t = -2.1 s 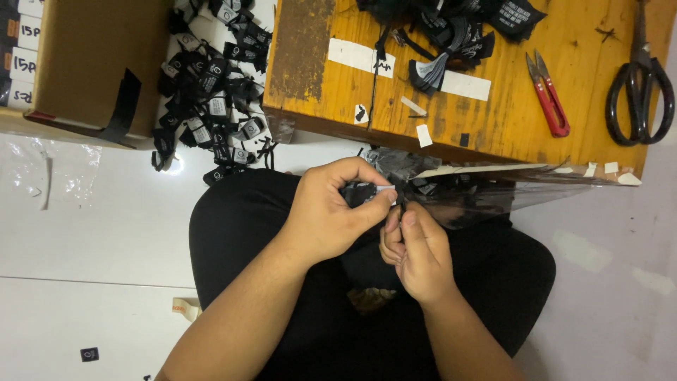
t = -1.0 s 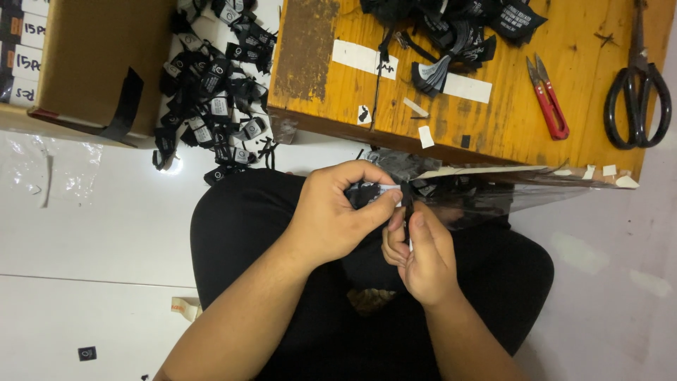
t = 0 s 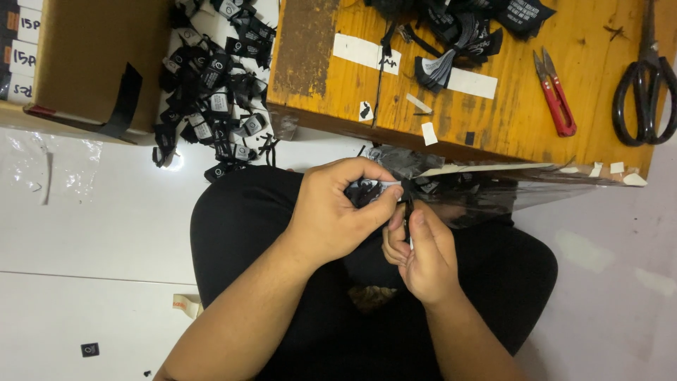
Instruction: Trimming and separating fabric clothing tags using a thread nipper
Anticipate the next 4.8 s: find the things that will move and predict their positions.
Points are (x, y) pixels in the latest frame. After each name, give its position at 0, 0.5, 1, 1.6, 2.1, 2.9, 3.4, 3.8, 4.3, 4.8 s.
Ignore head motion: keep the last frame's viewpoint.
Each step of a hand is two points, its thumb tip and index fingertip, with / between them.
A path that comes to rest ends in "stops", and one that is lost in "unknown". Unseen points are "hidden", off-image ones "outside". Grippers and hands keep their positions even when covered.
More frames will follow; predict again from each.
left hand: (398, 194)/(395, 188) (399, 195)/(395, 189) (399, 195)/(396, 189) (396, 193)/(392, 188) (397, 196)/(394, 193) (399, 200)/(398, 197) stops

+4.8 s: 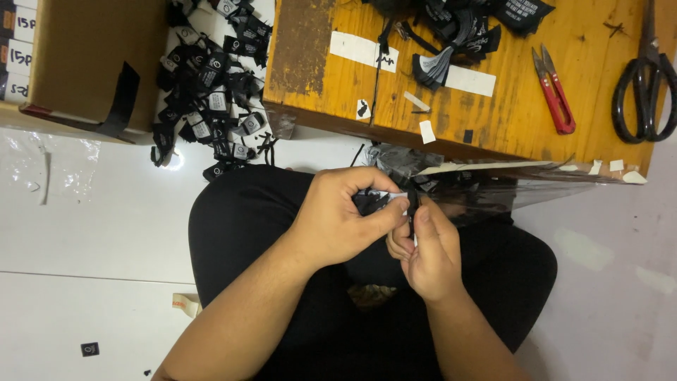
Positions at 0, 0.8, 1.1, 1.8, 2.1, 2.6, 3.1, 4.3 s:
black thread nipper: (413, 221) (415, 220) (415, 223) (443, 223) (423, 229) (452, 214) (455, 220) (428, 224)
left hand: (402, 205)/(399, 201) (398, 203)/(396, 198) (397, 199)/(394, 196) (404, 202)/(405, 195) (414, 205)/(405, 201) (403, 218)/(423, 176) (405, 211)/(411, 188) (394, 194)/(392, 196)
right hand: (429, 202)/(397, 230) (429, 202)/(398, 226) (430, 204)/(393, 226) (405, 210)/(409, 204) (387, 218)/(398, 232) (422, 211)/(419, 204) (417, 211)/(419, 201) (430, 211)/(406, 205)

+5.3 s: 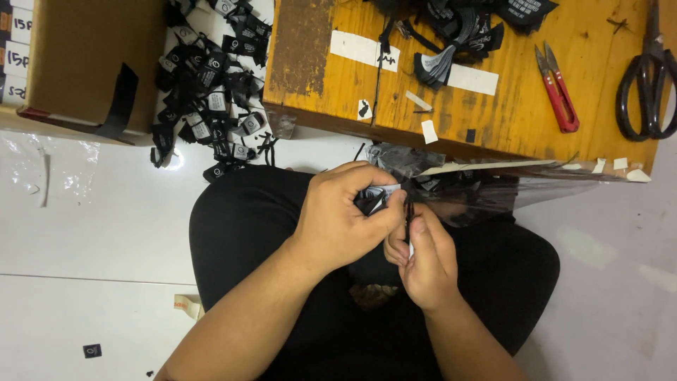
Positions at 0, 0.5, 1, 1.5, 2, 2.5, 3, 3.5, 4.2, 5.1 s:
right hand: (418, 214)/(384, 216) (422, 213)/(383, 216) (423, 209)/(388, 228) (421, 209)/(386, 227) (420, 208)/(392, 244) (420, 207)/(389, 234) (422, 213)/(386, 229) (418, 211)/(385, 230) (420, 207)/(391, 236) (420, 207)/(389, 234)

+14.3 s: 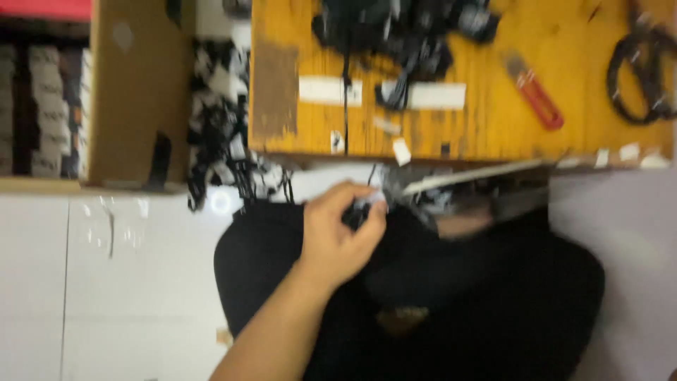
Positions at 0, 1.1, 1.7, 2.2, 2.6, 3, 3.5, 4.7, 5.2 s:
black thread nipper: hidden hidden (442, 283) (466, 285) (495, 301) (451, 298) (415, 249) (398, 235) (395, 228)
bundle of black and white fabric tags: (363, 210) (365, 233) (390, 278) hidden hidden hidden hidden hidden hidden
bundle of black fabric tags with logo: (404, 83) (404, 83) (404, 83) (404, 83) (384, 197) (417, 248) (407, 238) (406, 225) (413, 228)
left hand: (380, 203)/(378, 198) (347, 243)/(379, 225) (395, 296)/(400, 262) (354, 239)/(348, 227) (375, 204)/(366, 192) (391, 259)/(383, 234) (376, 235)/(387, 226) (385, 230)/(395, 212) (392, 229)/(398, 207)

